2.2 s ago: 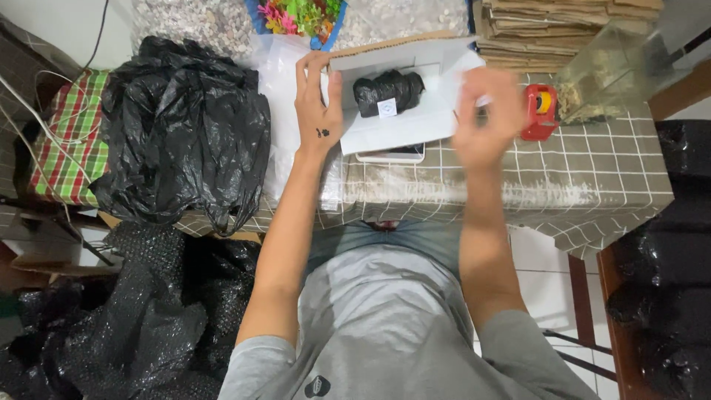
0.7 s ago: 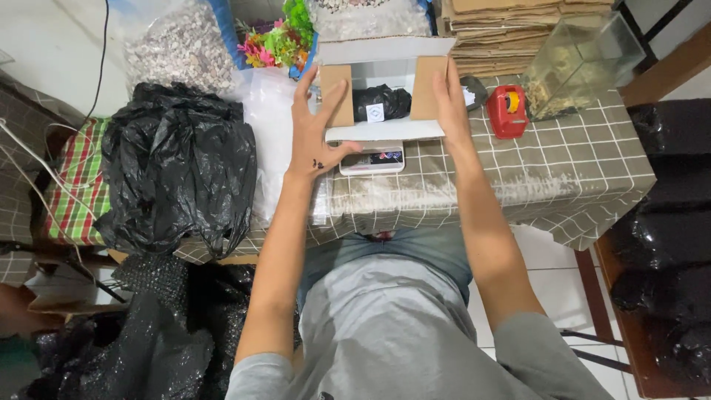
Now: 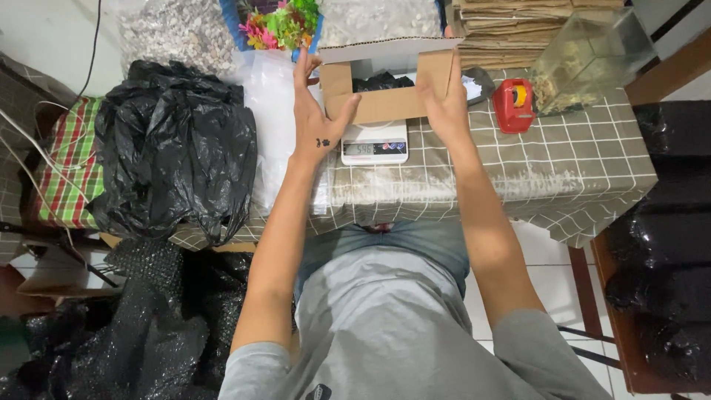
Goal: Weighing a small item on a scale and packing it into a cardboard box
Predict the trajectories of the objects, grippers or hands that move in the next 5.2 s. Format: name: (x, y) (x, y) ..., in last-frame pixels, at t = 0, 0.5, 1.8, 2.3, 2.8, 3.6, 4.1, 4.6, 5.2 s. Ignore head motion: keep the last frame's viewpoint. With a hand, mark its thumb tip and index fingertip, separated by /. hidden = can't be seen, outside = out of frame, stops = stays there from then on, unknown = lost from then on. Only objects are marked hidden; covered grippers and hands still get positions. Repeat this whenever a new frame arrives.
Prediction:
small cardboard box: (387, 84) (387, 83) (382, 85) (372, 89) stops
left hand: (356, 95)/(300, 51) (369, 106)/(335, 74) (353, 70)/(364, 62) (509, 140)/(536, 94) (507, 132)/(539, 92) (511, 138)/(537, 92) (513, 135)/(530, 101) stops
right hand: (418, 73)/(450, 36) (419, 84)/(451, 30) (506, 68)/(512, 51) (531, 105)/(535, 104) (527, 108)/(539, 92) (536, 109)/(553, 94) (535, 124)/(551, 126) (546, 117)/(539, 128) (536, 121)/(546, 118)

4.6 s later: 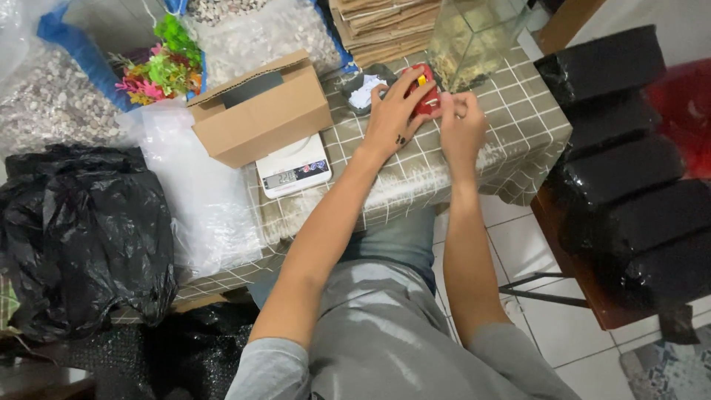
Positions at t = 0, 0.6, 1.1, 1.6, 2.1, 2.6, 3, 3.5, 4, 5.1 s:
strip of clear tape: hidden (436, 103) (437, 104) (458, 93) (317, 131) (250, 161) (233, 170) (239, 175) (239, 166) (281, 124)
left hand: (426, 116)/(432, 83) (430, 116)/(436, 81) (426, 116)/(436, 81) (433, 113)/(440, 60) (317, 147)/(261, 91) (244, 162)/(189, 128) (212, 165)/(132, 150) (233, 165)/(158, 138) (226, 166)/(164, 139) (256, 91)/(244, 87)
right hand: (446, 93)/(444, 106) (439, 99)/(448, 94) (434, 111)/(443, 97) (456, 98)/(472, 85) (343, 143)/(344, 106) (272, 174)/(259, 130) (274, 167)/(261, 146) (262, 173)/(248, 160) (249, 163)/(248, 159) (285, 141)/(285, 125)

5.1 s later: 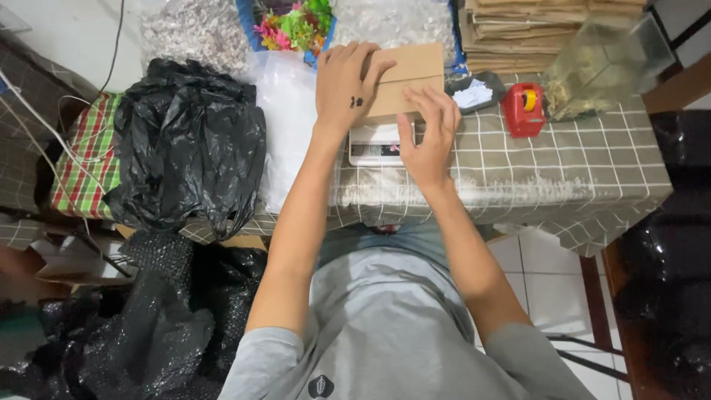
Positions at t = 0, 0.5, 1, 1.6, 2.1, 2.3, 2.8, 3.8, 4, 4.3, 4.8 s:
small cardboard box: (387, 84) (389, 88) (390, 95) (395, 99) (388, 95) stops
strip of clear tape: (407, 94) (404, 102) (386, 101) (384, 101) (384, 95) (383, 96) (384, 99) (379, 95) (379, 95) (379, 95) hidden
left hand: (392, 60)/(379, 55) (396, 70)/(378, 60) (359, 91)/(371, 75) (376, 91)/(371, 92) (376, 85)/(372, 75) (374, 86)/(371, 74) (376, 89)/(371, 77) (363, 72)/(369, 68) (362, 81)/(370, 66) (362, 71)/(369, 69) (362, 80)/(373, 70)
right hand: (402, 112)/(409, 97) (397, 107)/(397, 105) (389, 102)/(388, 111) (388, 100)/(388, 114) (385, 97)/(388, 114) (382, 100)/(387, 113) (385, 101)/(395, 120) (396, 112)/(395, 115) (371, 125)/(375, 89) (388, 115)/(392, 96) (370, 125)/(378, 93)

